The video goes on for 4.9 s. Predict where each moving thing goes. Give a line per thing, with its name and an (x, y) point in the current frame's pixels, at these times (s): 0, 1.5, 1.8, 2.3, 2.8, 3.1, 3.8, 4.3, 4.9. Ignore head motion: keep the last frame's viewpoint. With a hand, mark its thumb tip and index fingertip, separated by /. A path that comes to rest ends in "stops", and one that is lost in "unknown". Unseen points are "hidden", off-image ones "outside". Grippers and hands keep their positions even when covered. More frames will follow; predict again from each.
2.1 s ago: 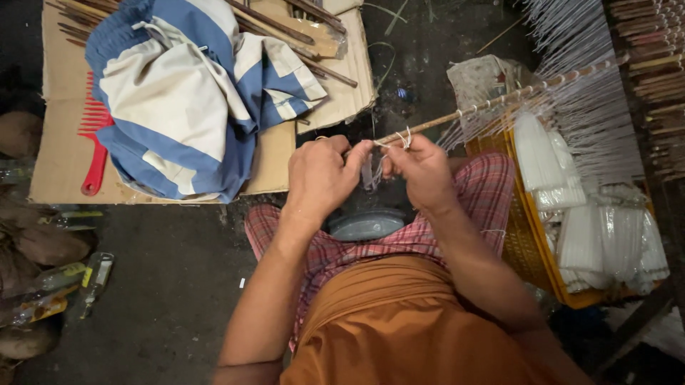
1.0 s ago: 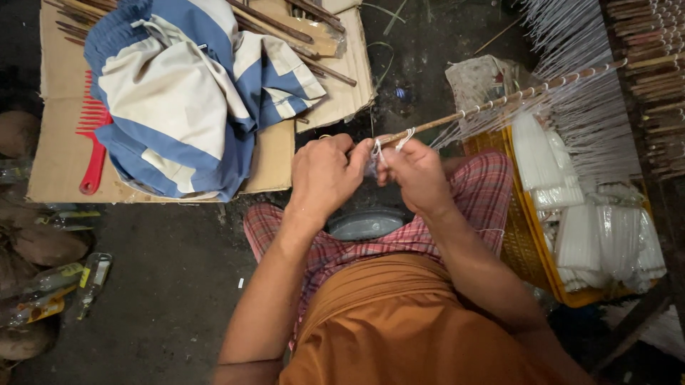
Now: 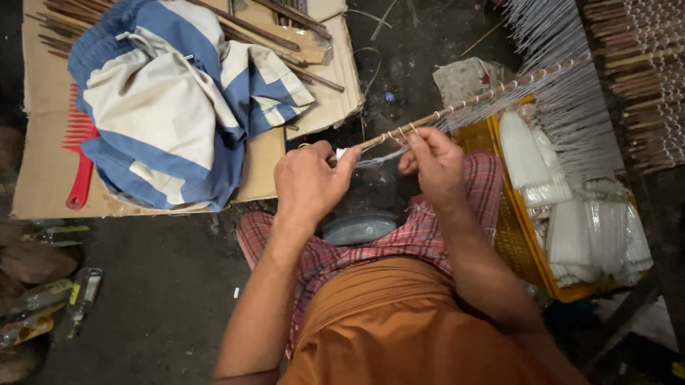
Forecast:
wooden stick with white strings: (471, 102) (492, 71) (477, 76) (475, 79) (472, 82) (476, 80) (478, 83) stops
left hand: (354, 154)/(331, 168) (358, 123)/(336, 139) (354, 134)/(342, 121) (354, 151)/(349, 139) (346, 156)/(359, 139) (346, 156)/(363, 148) (346, 158)/(362, 148) (348, 158)/(364, 151) (343, 158)/(354, 149)
right hand: (413, 136)/(404, 135) (407, 166)/(406, 173) (377, 223)/(384, 223) (376, 133)/(371, 134) (363, 164)/(361, 154) (389, 142)/(385, 141) (377, 153)/(372, 152) (376, 152)/(374, 155) (414, 136)/(409, 135)

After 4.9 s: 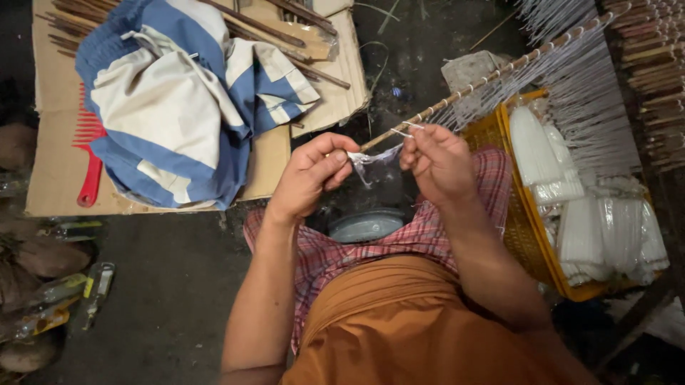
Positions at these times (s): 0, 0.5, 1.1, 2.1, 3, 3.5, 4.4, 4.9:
wooden stick with white strings: (488, 79) (482, 69) (493, 77) (474, 70) (481, 88) (476, 79) (487, 75) (485, 56)
left hand: (345, 155)/(356, 146) (342, 149)/(353, 140) (353, 153)/(364, 146) (360, 161)/(379, 148) (357, 159)/(361, 155) (354, 156)/(367, 143) (352, 155)/(367, 140) (345, 144)/(362, 127)
right hand: (418, 132)/(413, 131) (396, 212)/(399, 210) (386, 149)/(383, 146) (398, 142)/(393, 144) (401, 140)/(398, 146) (385, 160)/(377, 149) (395, 165)/(384, 147) (380, 177)/(372, 168)

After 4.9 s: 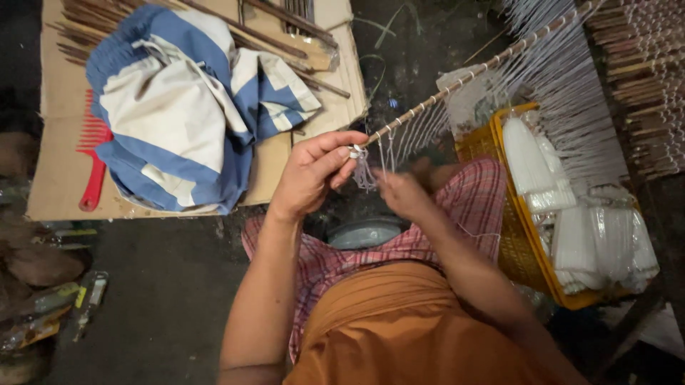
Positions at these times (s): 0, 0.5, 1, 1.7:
wooden stick with white strings: (479, 71) (480, 57) (483, 62) (488, 62)
left hand: (346, 152)/(363, 136) (341, 142)/(357, 127) (347, 148)/(362, 133) (373, 160)/(386, 146)
right hand: (379, 185)/(371, 177) (372, 169)/(369, 155) (394, 150)/(395, 113) (394, 140)/(390, 148)

